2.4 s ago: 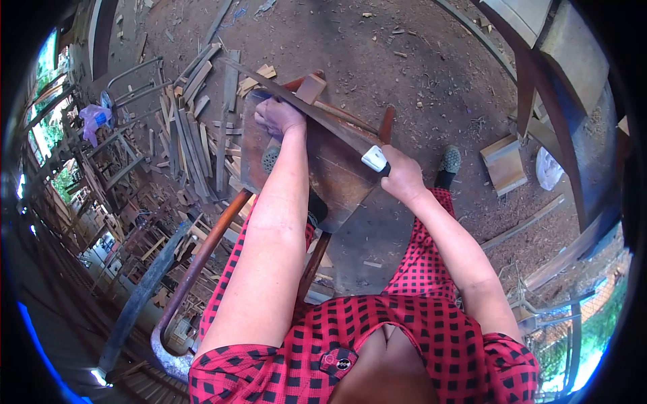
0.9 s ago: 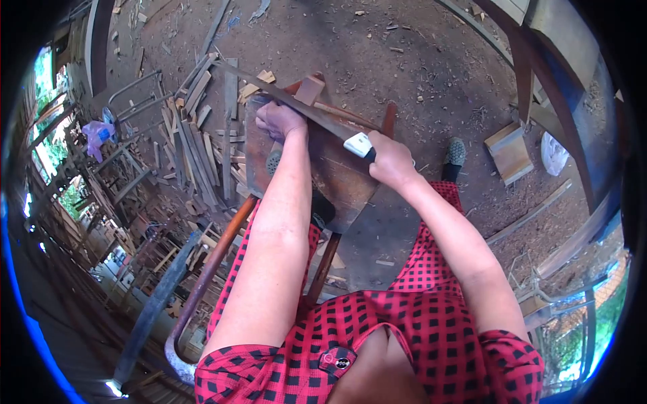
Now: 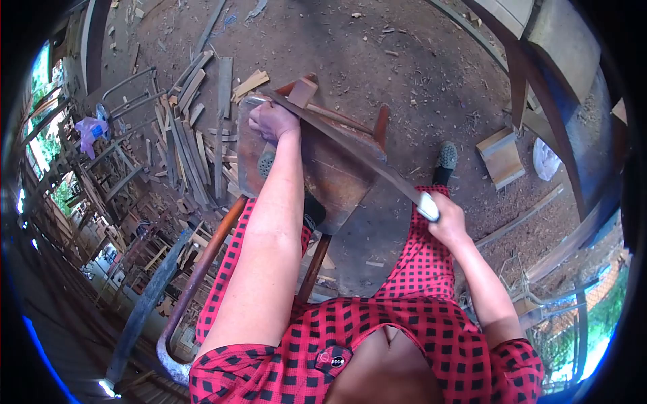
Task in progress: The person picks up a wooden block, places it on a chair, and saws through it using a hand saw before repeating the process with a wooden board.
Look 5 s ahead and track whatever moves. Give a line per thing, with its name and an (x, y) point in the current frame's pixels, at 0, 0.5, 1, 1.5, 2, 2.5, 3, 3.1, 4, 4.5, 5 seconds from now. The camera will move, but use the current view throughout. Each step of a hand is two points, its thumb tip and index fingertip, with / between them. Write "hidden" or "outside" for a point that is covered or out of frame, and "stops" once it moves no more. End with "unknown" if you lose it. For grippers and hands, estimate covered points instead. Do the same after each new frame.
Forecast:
right hand: (427, 214)/(424, 195) (431, 217)/(428, 197) (434, 225)/(431, 206) (421, 218)/(418, 200) (432, 221)/(430, 203) (423, 213)/(421, 198) (426, 215)/(425, 197) (422, 210)/(418, 191) (421, 214)/(419, 194) (433, 224)/(430, 205) (428, 221)/(426, 202)

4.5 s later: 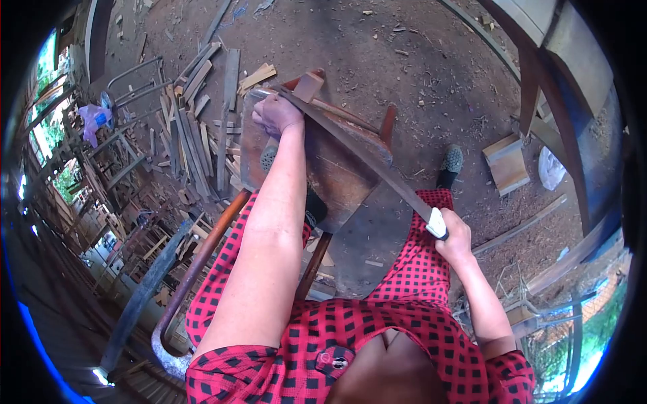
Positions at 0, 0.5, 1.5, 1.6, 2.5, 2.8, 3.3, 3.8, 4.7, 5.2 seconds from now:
hand saw with black and white handle: (372, 163) (371, 161) (360, 147) (331, 124) (341, 132) (355, 148) (354, 145) (361, 149) (328, 122) (324, 120)
right hand: (436, 229)/(434, 209) (431, 225)/(430, 206) (422, 209)/(420, 190) (396, 184)/(393, 163) (409, 194)/(406, 175) (416, 210)/(414, 192) (416, 206)/(414, 188) (423, 208)/(421, 190) (402, 184)/(398, 167) (395, 182)/(393, 165)

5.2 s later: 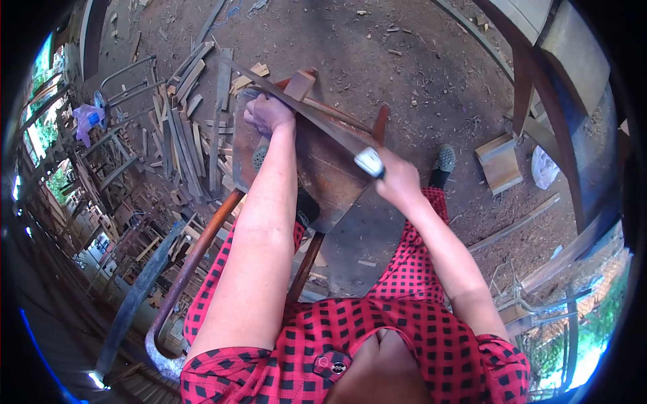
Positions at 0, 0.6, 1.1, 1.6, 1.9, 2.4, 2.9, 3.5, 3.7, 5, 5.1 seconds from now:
hand saw with black and white handle: (316, 119) (293, 126) (294, 111) (308, 90) (361, 105) (347, 114) (336, 125) (333, 123) (334, 126) (337, 136) (337, 137)
reddish-brown wooden block: (295, 90) (294, 92) (290, 99) (292, 106) (287, 114) (290, 115) (297, 109) (283, 101) (284, 97) stops
left hand: (269, 90)/(267, 98) (265, 95)/(270, 100) (267, 99)/(268, 99) (290, 121)/(278, 103) (290, 130)/(279, 119) (293, 132)/(278, 114) (288, 111)/(282, 109) (265, 104)/(265, 109) (267, 103)/(266, 107) (268, 99)/(263, 103) (266, 99)/(263, 102)
right hand: (387, 181)/(385, 165) (337, 185)/(353, 164) (347, 167)/(346, 142) (368, 170)/(375, 158) (408, 189)/(414, 182) (402, 200)/(408, 184) (403, 203)/(403, 174) (396, 204)/(398, 171) (398, 202)/(398, 171) (416, 192)/(406, 169) (414, 193)/(403, 172)

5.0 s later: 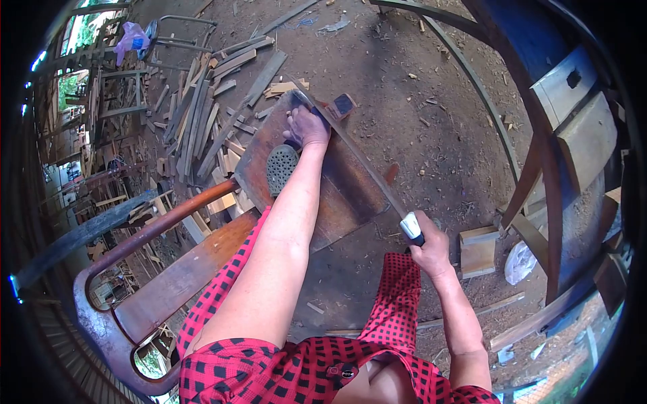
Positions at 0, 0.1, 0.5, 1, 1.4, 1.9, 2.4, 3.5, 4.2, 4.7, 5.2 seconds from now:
hand saw with black and white handle: (366, 164) (365, 165) (367, 165) (369, 165) (368, 166) (362, 160) (359, 158) (349, 126) (371, 171) (377, 178) (364, 162)
right hand: (415, 238)/(415, 214) (413, 238)/(411, 216) (414, 239)/(414, 209) (417, 246)/(418, 213) (415, 238)/(413, 209) (404, 231)/(404, 203) (403, 227)/(402, 200) (386, 206)/(388, 176) (421, 256)/(423, 224) (425, 265)/(427, 234) (413, 239)/(411, 214)

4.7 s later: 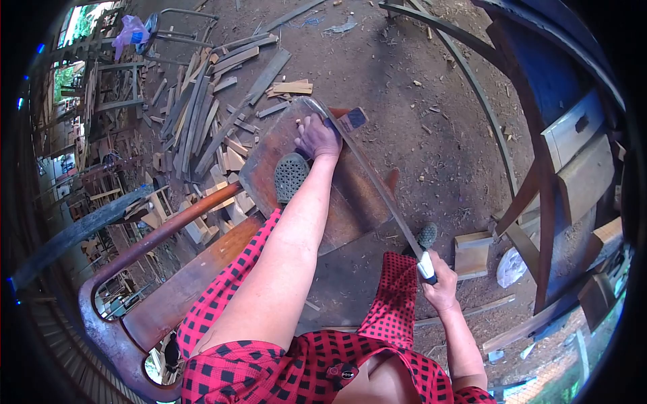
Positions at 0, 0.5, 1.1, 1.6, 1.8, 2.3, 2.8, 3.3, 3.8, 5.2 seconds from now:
hand saw with black and white handle: (385, 193) (375, 178) (363, 158) (368, 167) (356, 148) (364, 150) (381, 184) (381, 181) (385, 190) (375, 182)
right hand: (426, 275)/(430, 248) (417, 252)/(417, 229) (409, 233)/(410, 208) (409, 243)/(411, 215) (400, 226)/(399, 197) (403, 225)/(407, 200) (425, 261)/(428, 234) (426, 257)/(425, 229) (426, 266)/(428, 242) (417, 256)/(417, 232)

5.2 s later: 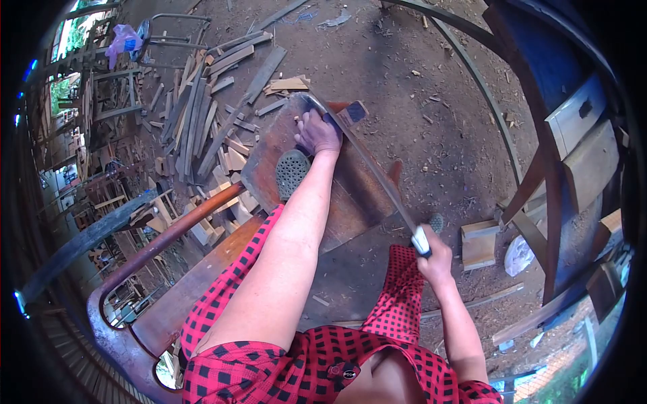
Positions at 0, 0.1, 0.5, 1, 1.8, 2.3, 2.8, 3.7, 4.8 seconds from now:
hand saw with black and white handle: (377, 176) (383, 180) (363, 150) (362, 150) (384, 182) (382, 179) (382, 179) (363, 144) (355, 155)
right hand: (423, 249)/(422, 224) (429, 258)/(430, 233) (413, 229)/(411, 204) (412, 227)/(409, 203) (429, 258)/(427, 234) (427, 256)/(425, 233) (424, 252)/(422, 230) (398, 201)/(397, 186) (378, 221)/(391, 193)

